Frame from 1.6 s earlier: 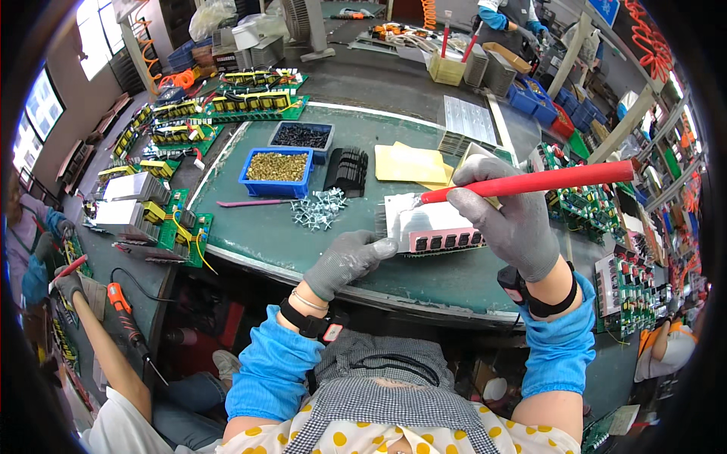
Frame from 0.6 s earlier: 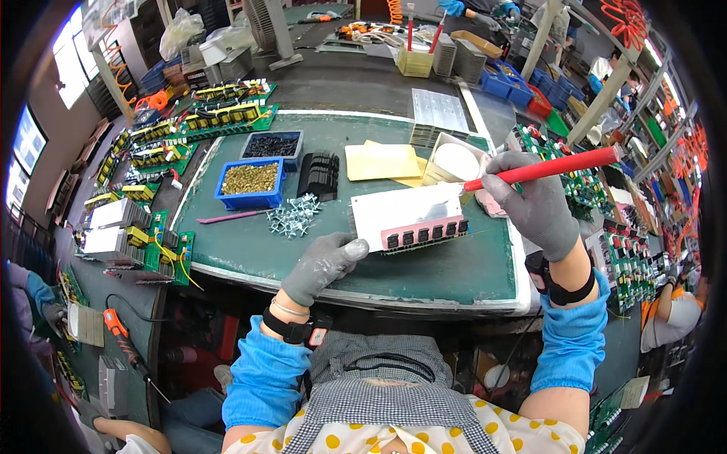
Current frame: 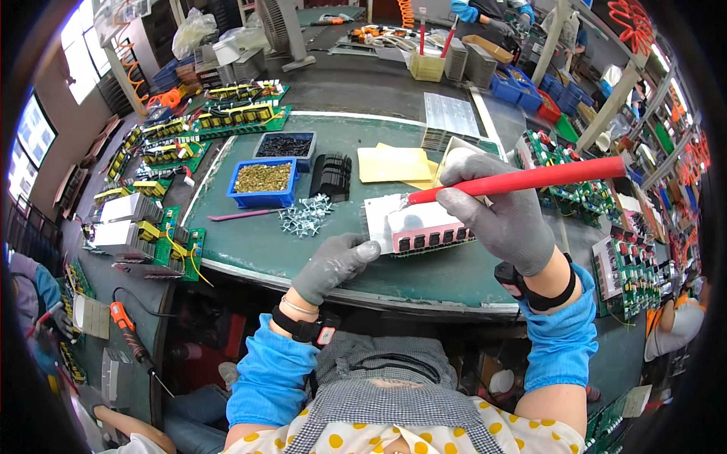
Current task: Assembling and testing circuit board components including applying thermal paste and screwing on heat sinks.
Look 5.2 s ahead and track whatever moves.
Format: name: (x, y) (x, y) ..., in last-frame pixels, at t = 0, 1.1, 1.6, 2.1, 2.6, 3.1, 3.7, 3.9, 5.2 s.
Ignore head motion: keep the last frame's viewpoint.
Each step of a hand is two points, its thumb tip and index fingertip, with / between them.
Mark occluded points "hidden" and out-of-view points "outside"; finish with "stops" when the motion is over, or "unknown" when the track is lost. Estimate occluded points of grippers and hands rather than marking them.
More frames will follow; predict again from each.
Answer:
red-handled brush: (509, 183) (548, 180) (519, 166) (495, 212) (560, 176) (470, 181) (486, 164) (502, 172) (486, 166)
circuit board with aluminum heat sinks: (418, 224) (419, 223) (417, 269) (416, 269) (419, 273) (423, 283) stops
left hand: (378, 243)/(370, 257) (375, 246)/(370, 255) (367, 311)/(361, 242) (368, 311)/(363, 241) (357, 291)/(357, 231) (357, 291)/(359, 244) (357, 294)/(361, 244) (354, 293)/(356, 242) (353, 290)/(354, 242)
right hand: (442, 198)/(449, 186) (514, 184)/(515, 182) (492, 169)/(491, 164) (482, 190)/(480, 182) (535, 174)/(533, 167) (450, 184)/(450, 193) (456, 188)/(461, 194) (480, 189)/(482, 198) (467, 186)/(473, 195)

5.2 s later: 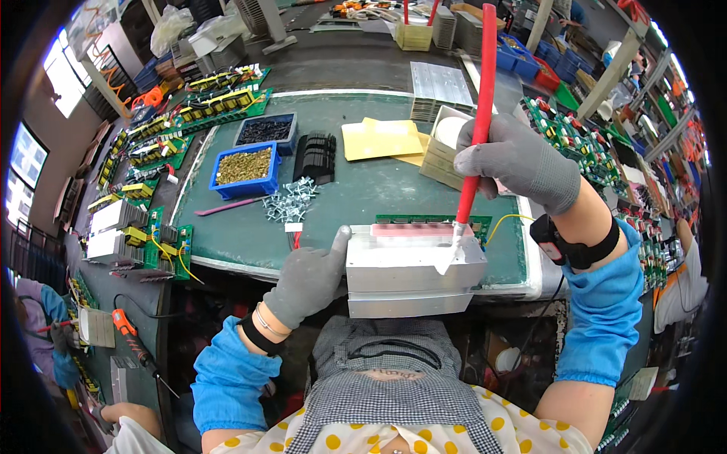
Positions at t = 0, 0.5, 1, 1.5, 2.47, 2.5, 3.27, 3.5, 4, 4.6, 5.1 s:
red-handled brush: (479, 136) (484, 129) (468, 131) (508, 143) (552, 126) (555, 120) (528, 95) (508, 106) stops
circuit board with aluminum heat sinks: (415, 267) (414, 268) (415, 267) (415, 268) (412, 263) (412, 261) (414, 240) stops
pink thermal pad strip: hidden hidden hidden hidden hidden hidden hidden hidden hidden (514, 169) (470, 282)
left hand: (346, 276)/(342, 226) (346, 280)/(340, 226) (345, 279)/(339, 226) (346, 280)/(338, 225) (348, 278)/(339, 219) (350, 278)/(341, 218) (359, 287)/(350, 211) (360, 286)/(352, 210) (364, 285)/(353, 209) (362, 284)/(349, 207) (417, 307)/(406, 223)
right hand: (458, 160)/(466, 169) (455, 138)/(458, 159) (444, 155)/(448, 167) (487, 161)/(492, 169) (533, 128)/(527, 132) (543, 117)/(535, 119) (527, 105)/(519, 94) (508, 147)/(496, 134) (497, 177)/(496, 171) (536, 162)/(532, 160) (507, 262)/(495, 251)

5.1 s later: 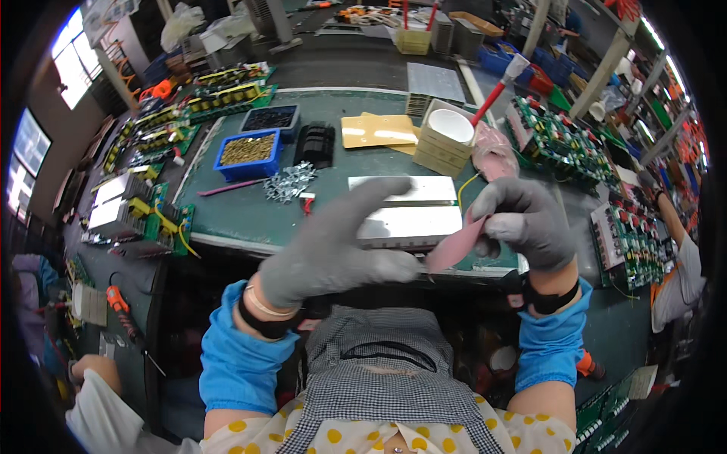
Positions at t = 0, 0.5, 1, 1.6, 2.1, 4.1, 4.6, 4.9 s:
pink thermal pad strip: (457, 245) (421, 255) (398, 271) (404, 244) stops
left hand: (404, 268)/(394, 190) (415, 271)/(401, 276) (369, 279)/(363, 274) (373, 246)/(357, 249) (370, 243)/(346, 239) (373, 240)/(345, 216) (349, 249)/(323, 220) (296, 240)/(280, 224)
right hand: (492, 224)/(480, 215) (439, 252)/(429, 249) (432, 266)/(439, 265) (435, 242)/(450, 247) (437, 236)/(460, 247) (419, 234)/(468, 211) (511, 171)/(509, 162) (497, 178)/(495, 175)

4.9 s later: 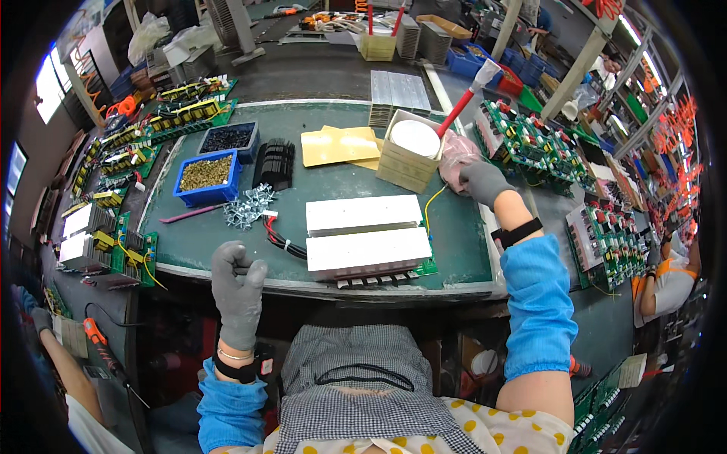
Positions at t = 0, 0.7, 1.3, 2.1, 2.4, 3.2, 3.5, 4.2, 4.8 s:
pink thermal pad strip: hidden hidden (471, 184) (369, 183) (358, 177) (359, 204) (358, 204) hidden hidden
left hand: (261, 266)/(243, 250) (258, 260)/(244, 246) (381, 222)/(377, 163) (347, 196)/(341, 192) (321, 184)/(323, 182) (314, 205)/(323, 201) (313, 209)/(323, 205) (332, 227)/(327, 207) (333, 229)/(331, 206)
right hand: (467, 187)/(465, 184) (466, 182)/(469, 180) (494, 173)/(486, 168) (409, 177)/(398, 148) (401, 175)/(388, 157) (396, 193)/(384, 199) (395, 196)/(383, 201) (404, 224)/(389, 175) (405, 224)/(391, 179)

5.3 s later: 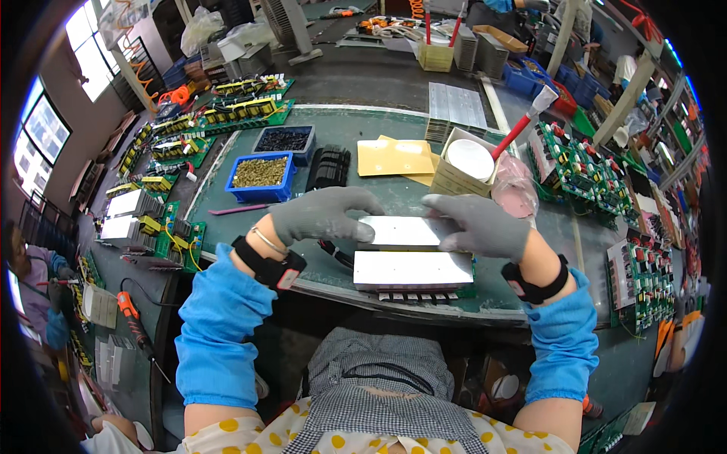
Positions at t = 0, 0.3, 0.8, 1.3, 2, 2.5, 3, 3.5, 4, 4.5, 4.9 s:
yellow insulating sheet: (395, 158) (395, 158) (402, 157) (384, 162) (424, 250) stops
left hand: (371, 238)/(378, 212) (363, 185)/(363, 147) (369, 180)/(376, 124) (342, 168)/(364, 136) (373, 285)/(385, 200) (362, 237)/(351, 199) (366, 235)/(357, 202) (367, 235)/(358, 203) (377, 251)/(360, 203) (377, 250)/(362, 204) (380, 248)/(366, 206)
right hand: (444, 249)/(425, 202) (479, 258)/(477, 204) (497, 301)/(510, 263) (480, 313)/(488, 278) (491, 278)/(499, 241) (460, 261)/(466, 237) stops

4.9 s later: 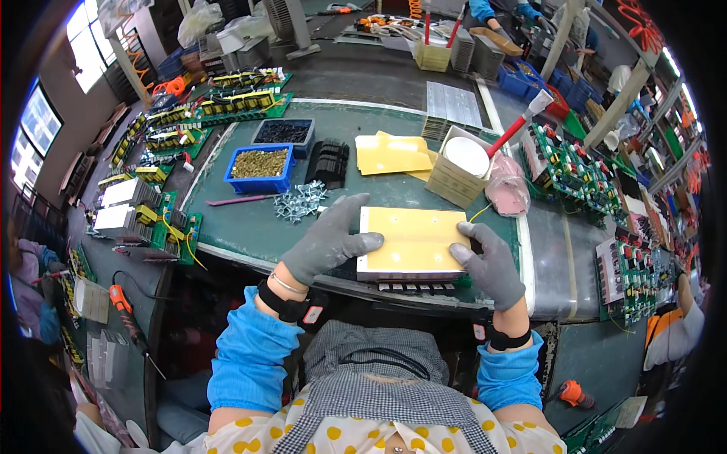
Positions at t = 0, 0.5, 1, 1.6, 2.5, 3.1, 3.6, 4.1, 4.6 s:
bunch of small black bushings: hidden hidden hidden (287, 126) (361, 198) (337, 190) (352, 202) (357, 204) (364, 206)
small black bushing: hidden hidden hidden hidden hidden (406, 208) (402, 209) (398, 213) (393, 217)
left hand: (379, 238)/(364, 197) (353, 198)/(345, 172) (294, 147)/(293, 139) (291, 113)/(292, 114) (356, 193)/(360, 200) (326, 190)/(338, 187) (339, 197)/(349, 196) (342, 195)/(353, 197) (349, 198)/(360, 199)
right hand: (455, 249)/(462, 229) (492, 251)/(502, 228) (497, 277)/(499, 269) (495, 274)/(498, 266) (374, 183)/(364, 158) (408, 200)/(407, 189) (402, 202)/(404, 197) (401, 204)/(405, 202) (393, 201)/(388, 184)

